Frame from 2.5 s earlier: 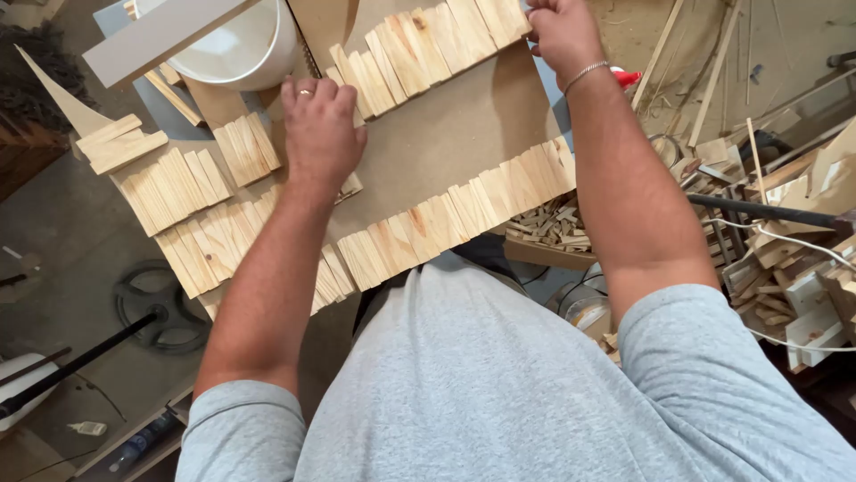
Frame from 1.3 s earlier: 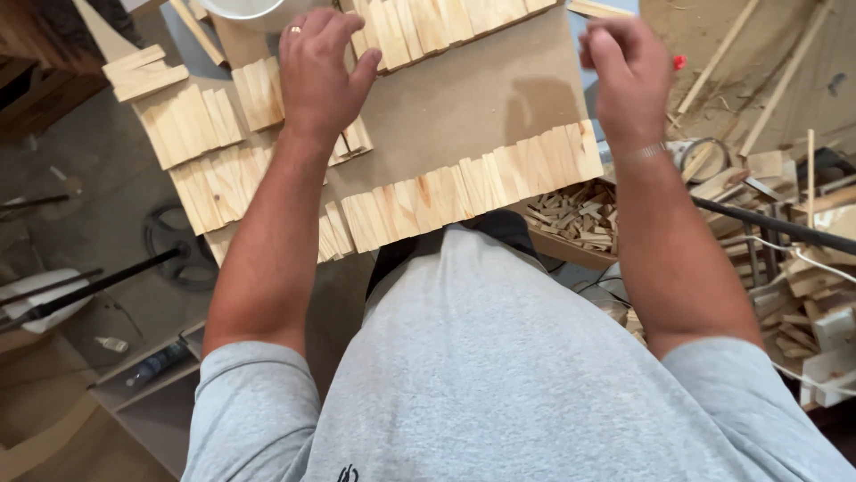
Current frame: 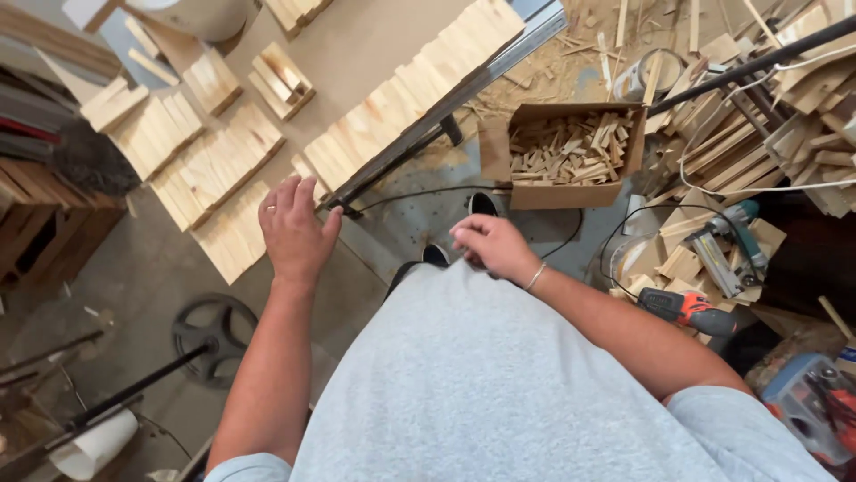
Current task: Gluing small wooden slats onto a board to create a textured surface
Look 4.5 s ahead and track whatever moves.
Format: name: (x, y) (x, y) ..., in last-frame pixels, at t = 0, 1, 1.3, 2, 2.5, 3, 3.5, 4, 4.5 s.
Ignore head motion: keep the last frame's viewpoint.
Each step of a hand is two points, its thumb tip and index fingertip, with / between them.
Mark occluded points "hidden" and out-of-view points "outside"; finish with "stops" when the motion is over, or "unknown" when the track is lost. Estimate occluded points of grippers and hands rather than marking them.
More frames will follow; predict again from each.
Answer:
left hand: (339, 213)/(313, 181) (338, 217)/(311, 182) (335, 212)/(311, 181) (334, 209)/(311, 179) (351, 207)/(334, 197) (308, 169)/(296, 160) (299, 157)/(317, 138) (304, 176)/(330, 152) (304, 181)/(331, 153)
right hand: (458, 233)/(452, 232) (476, 231)/(469, 229) (473, 227)/(466, 226) (476, 179)/(480, 154) (406, 200)/(402, 184) (402, 162)/(407, 160) (385, 171)/(394, 176) (364, 155)/(369, 171) (350, 163)/(363, 173)

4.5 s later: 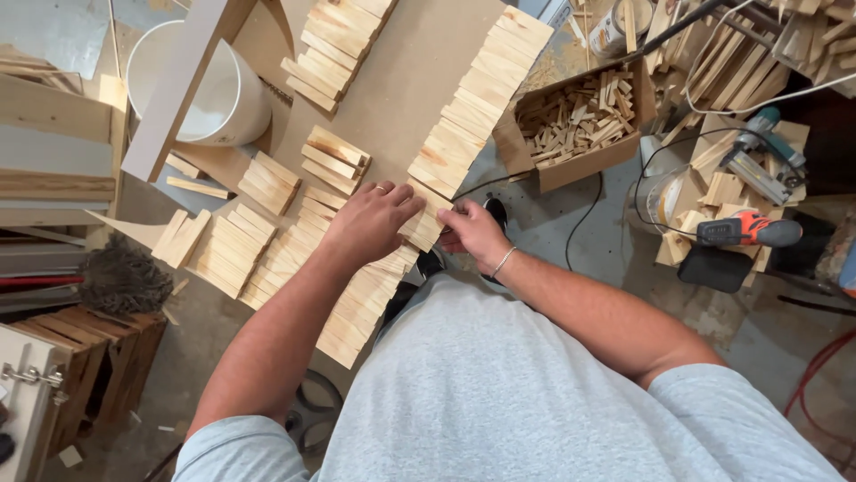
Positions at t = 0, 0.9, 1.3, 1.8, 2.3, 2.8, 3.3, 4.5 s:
small stack of pine slats: (425, 221) (431, 224) (434, 217) (531, 48) (520, 25) (514, 41) stops
few thin pine slats: hidden hidden hidden (442, 146) (476, 76) (481, 55) (494, 42) (501, 57)
left hand: (398, 241)/(418, 207) (402, 226)/(402, 225) (396, 225)/(392, 227) (422, 146)/(419, 143) (450, 80)/(446, 77) (459, 64)/(458, 55) (473, 43)/(475, 37) (480, 44)/(485, 43)
right hand: (435, 210)/(445, 213) (441, 211)/(451, 204) (448, 218)/(458, 208) (548, 51)/(565, 44) (541, 23)/(563, 25) (559, 27)/outside (551, 36)/(548, 28) (550, 10)/(542, 7)

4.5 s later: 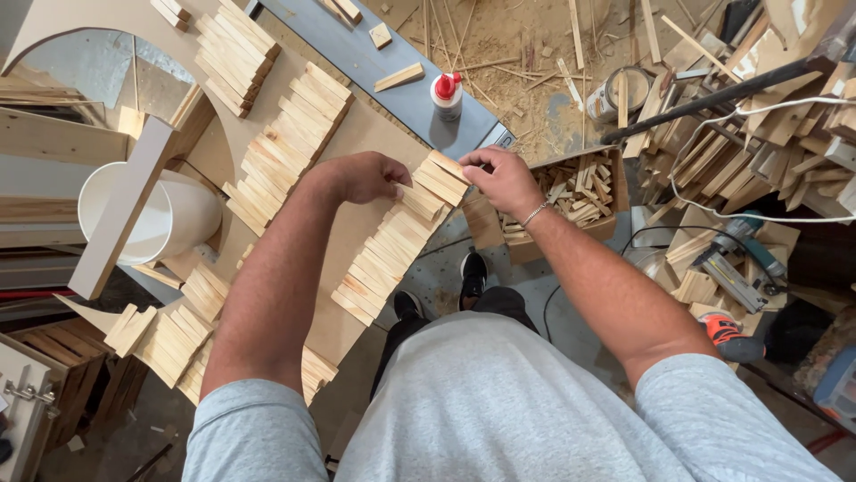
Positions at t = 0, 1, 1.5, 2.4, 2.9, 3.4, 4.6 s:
small stack of pine slats: (440, 181) (441, 179) (436, 178) (435, 183) (435, 178) (445, 170) (488, 168)
left hand: (398, 192)/(409, 186) (418, 207)/(423, 200) (390, 205)/(387, 185) (429, 229)/(423, 226) (423, 211)/(422, 213) (436, 221)/(434, 204) (475, 190)/(475, 184)
right hand: (467, 168)/(462, 162) (463, 163)/(457, 160) (428, 201)/(445, 154) (415, 181)/(434, 155) (414, 200)/(435, 154) (427, 182)/(439, 150) (478, 174)/(478, 151)

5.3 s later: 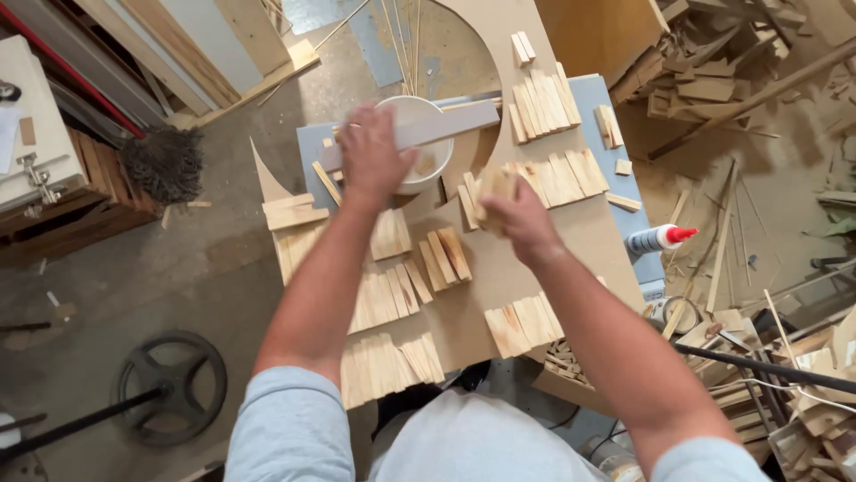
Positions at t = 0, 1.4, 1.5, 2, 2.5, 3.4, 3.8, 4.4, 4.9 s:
long grey board: (412, 133) (401, 116) stops
small stack of pine slats: (499, 198) (412, 163) (406, 161) (406, 161) (406, 161) (406, 161) (406, 161) hidden hidden
bunch of pine slats with reddish grain: (516, 325) (516, 325) (516, 325) (516, 325) (506, 318) (511, 316) (512, 319) (443, 176) (427, 157)
narrow pale wooden slat: hidden hidden hidden hidden (591, 315) (591, 315) (591, 315) (541, 299) hidden
left hand: (413, 151)/(390, 112) (463, 193)/(464, 167) (496, 265)/(493, 242) (522, 361)/(502, 334) (524, 348)/(490, 315) (536, 348)/(505, 304) (535, 349)/(503, 302) (459, 195)/(422, 168) (392, 168)/(386, 162)
right hand: (480, 200)/(493, 180) (603, 324)/(632, 301) (582, 324)/(612, 293) (540, 368)/(545, 335) (526, 364)/(527, 320) (563, 330)/(593, 313) (568, 334)/(582, 311) (550, 309)/(546, 304) (455, 174)/(459, 167)

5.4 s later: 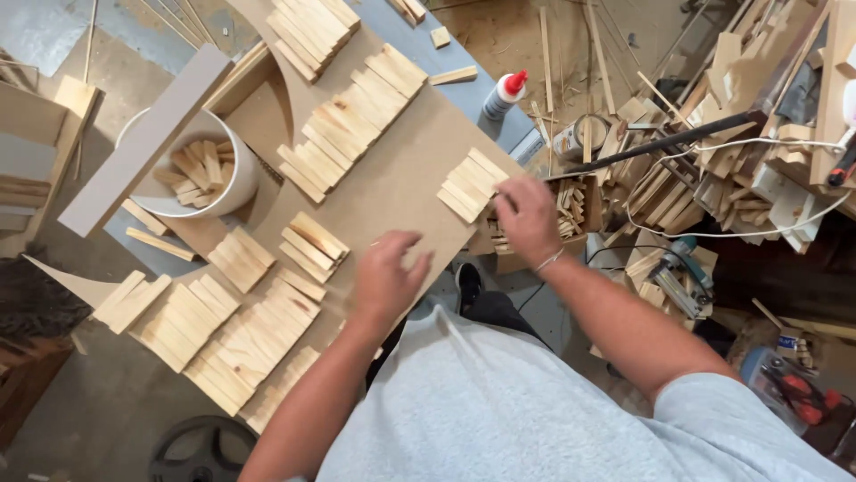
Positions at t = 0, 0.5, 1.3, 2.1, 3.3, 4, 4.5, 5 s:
narrow pine slat: (456, 206) (456, 206) (460, 196) (437, 201) (212, 173) hidden hidden hidden
few pale wooden slats: (476, 181) (476, 181) (476, 181) (484, 167) (463, 132) hidden hidden hidden
left hand: (430, 253)/(422, 234) (480, 223)/(480, 194) (505, 204)/(494, 191) (471, 222)/(462, 213) (200, 195)/(183, 182) (269, 225)/(257, 210) (508, 207)/(497, 158) (538, 172)/(528, 149)
right hand: (496, 196)/(493, 191) (516, 187)/(512, 171) (503, 202)/(506, 168) (508, 192)/(509, 163) (461, 162)/(468, 145) (400, 215)/(404, 210) (534, 319)/(534, 318) (601, 285)/(596, 282)

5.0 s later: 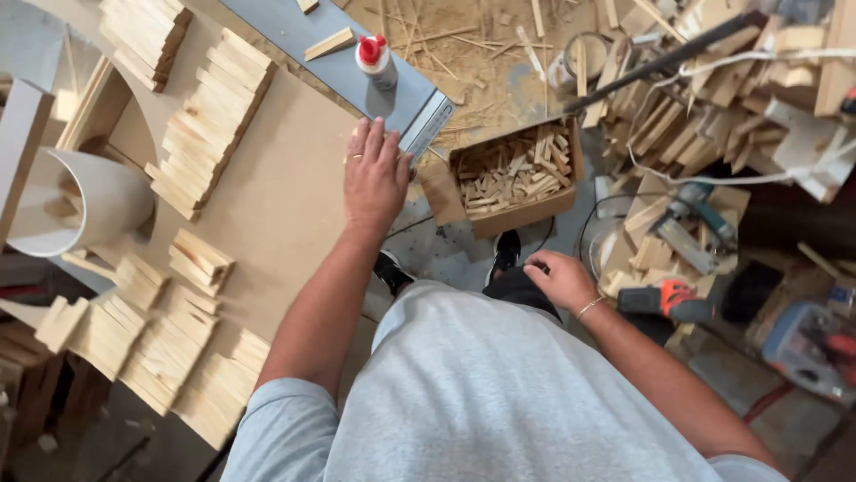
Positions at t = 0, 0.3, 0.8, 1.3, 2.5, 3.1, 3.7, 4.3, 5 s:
left hand: (415, 155)/(398, 130) (416, 153)/(402, 123) (501, 199)/(498, 181) (467, 150)/(465, 128) (467, 152)/(460, 143) (469, 155)/(466, 153) (461, 155)/(458, 150) stops
right hand: (527, 268)/(526, 263) (596, 223)/(594, 220) (525, 199)/(528, 196) (478, 158)/(478, 161) (467, 165)/(479, 164) (471, 169)/(474, 166) (459, 183)/(471, 175) (461, 185)/(466, 169) (501, 141)/(497, 127)

